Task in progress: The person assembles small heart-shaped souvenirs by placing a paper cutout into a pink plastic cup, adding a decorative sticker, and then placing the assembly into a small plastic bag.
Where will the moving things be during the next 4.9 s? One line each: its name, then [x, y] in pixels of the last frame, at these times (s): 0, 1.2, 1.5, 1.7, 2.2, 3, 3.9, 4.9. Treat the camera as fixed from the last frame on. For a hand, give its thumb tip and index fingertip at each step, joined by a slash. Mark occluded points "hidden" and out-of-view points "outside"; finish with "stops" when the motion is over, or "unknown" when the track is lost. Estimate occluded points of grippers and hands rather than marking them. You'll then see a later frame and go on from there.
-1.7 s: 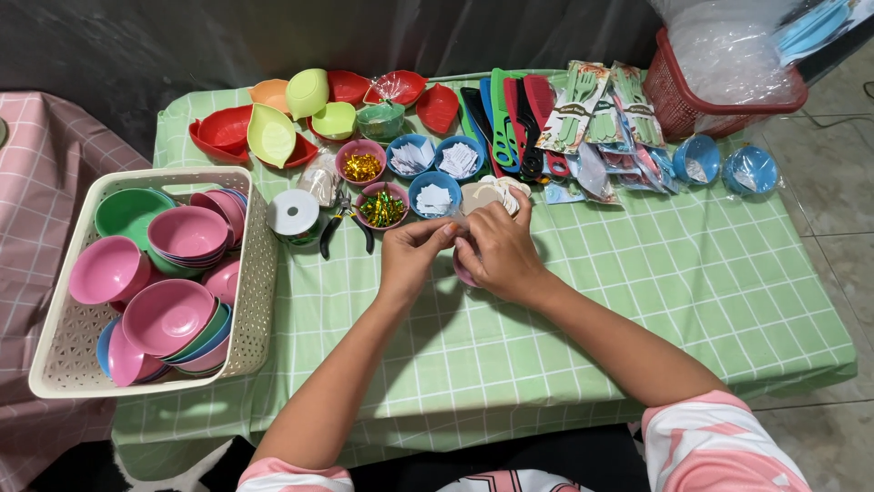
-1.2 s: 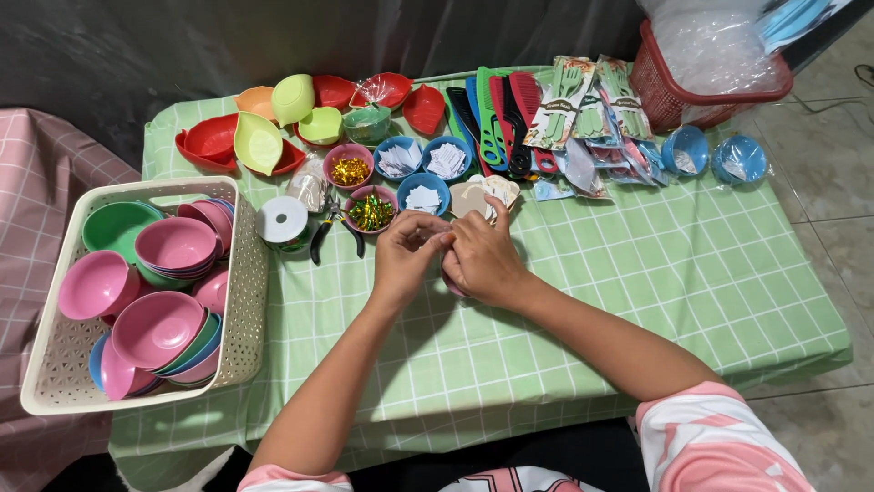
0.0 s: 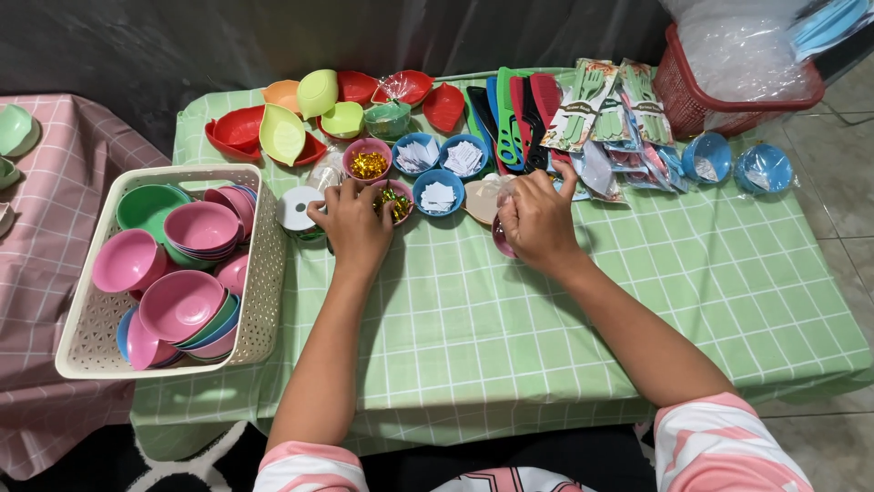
pink bowl wrapped in clear plastic: [505, 238] [506, 240] [506, 242] [501, 240] [489, 253] [481, 242] [482, 255] [465, 276]
gold twist tie: hidden hidden [373, 191] [425, 201] [484, 210] [476, 211] [487, 218] [480, 242]
left hand: [387, 204]/[378, 200] [374, 205]/[373, 201] [376, 189]/[377, 188] [418, 209]/[429, 202] [479, 213]/[492, 232] [472, 215]/[478, 203] [479, 221]/[482, 213] [481, 242]/[461, 202]
right hand: [510, 198]/[509, 209] [508, 197]/[510, 212] [502, 201]/[501, 212] [498, 200]/[484, 206] [485, 208]/[476, 210] [484, 205]/[485, 197] [490, 202]/[494, 180] [476, 255]/[464, 218]

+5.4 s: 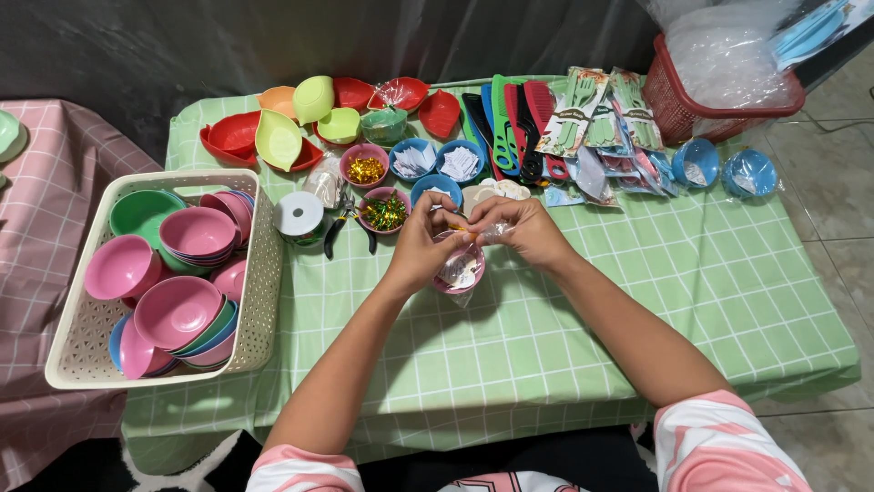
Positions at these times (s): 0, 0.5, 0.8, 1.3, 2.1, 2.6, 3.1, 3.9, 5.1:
pink bowl wrapped in clear plastic: [460, 269] [464, 256] [469, 251] [471, 252] [473, 254] [471, 257] [486, 253] [521, 261] [477, 257]
gold twist tie: [472, 234] [468, 221] [469, 222] [471, 224] [471, 223] [463, 222] [466, 228] [508, 238] [466, 224]
left hand: [474, 239]/[455, 209] [461, 218]/[447, 210] [466, 225]/[458, 229] [481, 235]/[478, 252] [463, 222]/[464, 219] [457, 221]/[459, 220] [453, 212]/[458, 217] [507, 250]/[504, 229] [468, 221]/[471, 217]
right hand: [472, 244]/[475, 230] [477, 234]/[478, 222] [474, 228]/[476, 218] [474, 226]/[477, 213] [475, 210]/[471, 195] [468, 221]/[470, 193] [486, 237]/[476, 216] [526, 242]/[534, 228] [475, 221]/[475, 223]

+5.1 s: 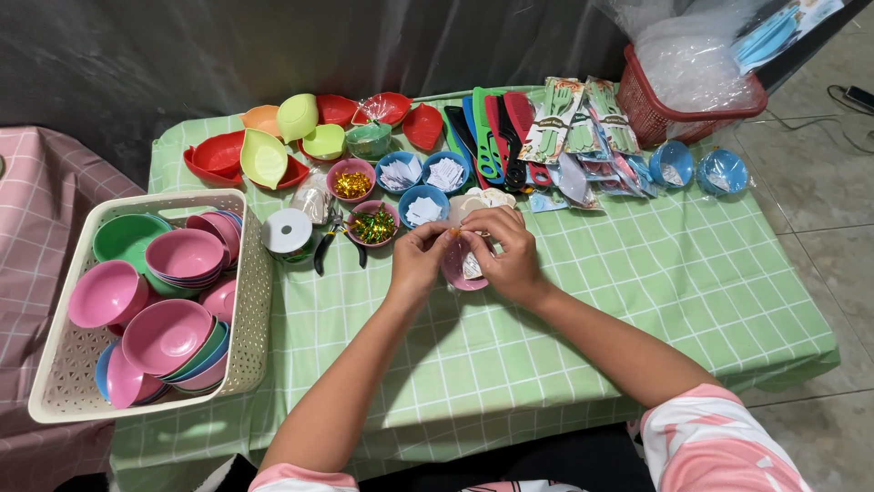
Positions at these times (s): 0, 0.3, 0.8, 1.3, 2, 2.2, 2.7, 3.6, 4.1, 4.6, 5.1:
gold twist tie: [455, 234] [454, 231] [464, 237] [464, 241] [467, 238] [457, 233] [452, 239] [462, 242] [466, 242] [470, 236] [481, 245]
left hand: [456, 230]/[459, 226] [451, 230]/[455, 227] [459, 241]/[458, 237] [462, 242]/[459, 242] [460, 241]/[458, 234] [455, 230]/[457, 225] [439, 223]/[442, 216] [455, 228]/[455, 228] [456, 228]/[412, 172] [470, 241]/[469, 232] [477, 244]/[477, 242]
right hand: [463, 230]/[463, 232] [466, 224]/[464, 227] [462, 222]/[469, 221] [475, 217]/[479, 203] [452, 237]/[462, 190] [457, 232]/[460, 219] [457, 245]/[455, 204] [469, 253]/[460, 209] [471, 245]/[469, 204] [485, 218]/[482, 186] [486, 241]/[496, 239]

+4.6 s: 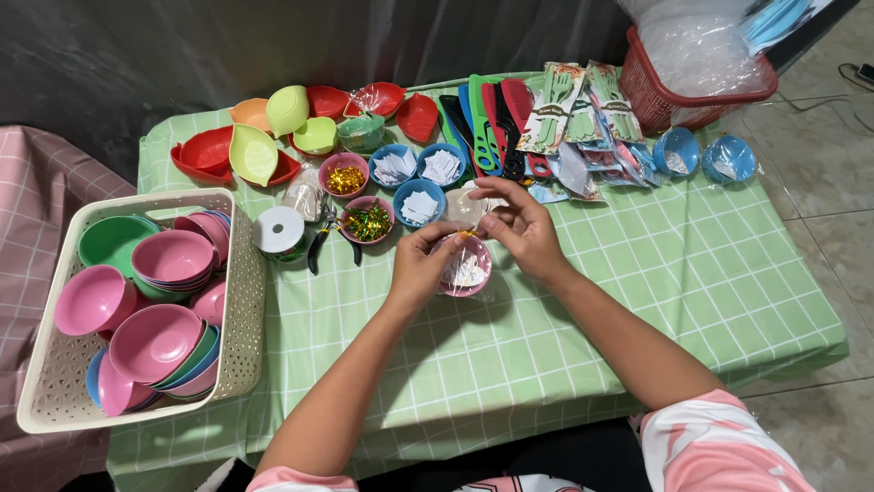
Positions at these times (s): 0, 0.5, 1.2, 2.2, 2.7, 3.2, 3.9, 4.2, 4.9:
pink bowl wrapped in clear plastic: [464, 268] [469, 281] [474, 281] [463, 268] [464, 268] [472, 273] [467, 285] [469, 289] [474, 261]
gold twist tie: [467, 234] [478, 242] [478, 243] [463, 231] [459, 231] [457, 239] [448, 253] [452, 251] [459, 228]
left hand: [467, 238]/[466, 229] [475, 241]/[474, 239] [477, 242]/[478, 241] [459, 231]/[459, 230] [459, 232]/[456, 226] [458, 224]/[445, 218] [449, 222]/[453, 229] [458, 231]/[457, 228] [452, 223]/[446, 213]
right hand: [481, 215]/[478, 182] [483, 239]/[493, 237] [500, 207]/[500, 214] [481, 214]/[502, 187] [490, 206]/[500, 185] [454, 242]/[456, 236] [450, 260]/[450, 255] [451, 264]/[451, 260] [469, 222]/[467, 222]

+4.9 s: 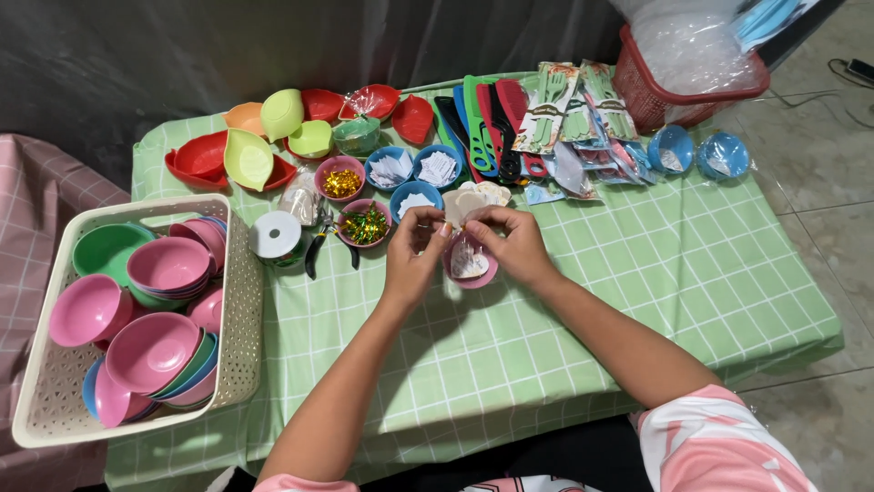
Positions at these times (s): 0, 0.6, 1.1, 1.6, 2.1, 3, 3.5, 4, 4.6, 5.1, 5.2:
pink bowl wrapped in clear plastic: [471, 261] [700, 210] [683, 185] stops
gold twist tie: [455, 228] [687, 182] [680, 162] stops
small clear plastic bag: hidden hidden hidden hidden [759, 51] [471, 223] [474, 271] [461, 284] [489, 279] [493, 281] [493, 286]
left hand: [448, 224]/[442, 214] [477, 275]/[469, 257] [474, 275]/[469, 255] [474, 276]/[470, 254] [473, 275]/[469, 255] [443, 227]/[437, 224] [439, 226]/[423, 207] [424, 218]/[426, 221] [420, 220]/[413, 209] [126, 248]/[122, 239] [124, 248]/[127, 245]
right hand: [465, 223]/[463, 222] [700, 180]/[703, 171] [668, 200]/[690, 168] [736, 76]/[776, 44] [778, 42]/[766, 23] [491, 212]/[480, 210] [467, 237]/[466, 219] [454, 267]/[449, 219] [475, 236]/[469, 216] [476, 230]/[478, 224] [478, 230]/[477, 215]

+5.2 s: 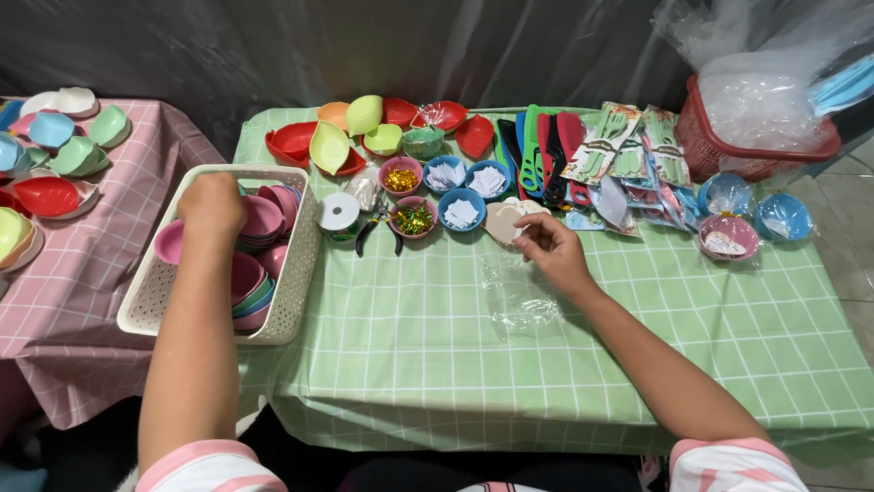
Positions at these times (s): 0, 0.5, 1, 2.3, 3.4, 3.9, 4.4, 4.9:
small clear plastic bag: [520, 292] [505, 292] [489, 293] [496, 294] [527, 288] [514, 277] [489, 265] [496, 270]
pink plastic bowl: [258, 215] [397, 178] [490, 211] [498, 209] [512, 225] [500, 217] [476, 203] [481, 210]
left hand: [223, 201]/[225, 199] [369, 166]/[379, 151] [468, 212]/[469, 186] [486, 217]/[477, 186] [498, 235]/[498, 212] [481, 216]/[482, 195] [461, 205]/[460, 181] [468, 210]/[467, 186]
right hand: [516, 239]/[518, 225] [516, 241]/[515, 236] [503, 243]/[503, 240] [503, 251]/[505, 249] [529, 223]/[527, 197] [554, 208]/[539, 194] [517, 230]/[514, 205] [537, 211]/[532, 203]

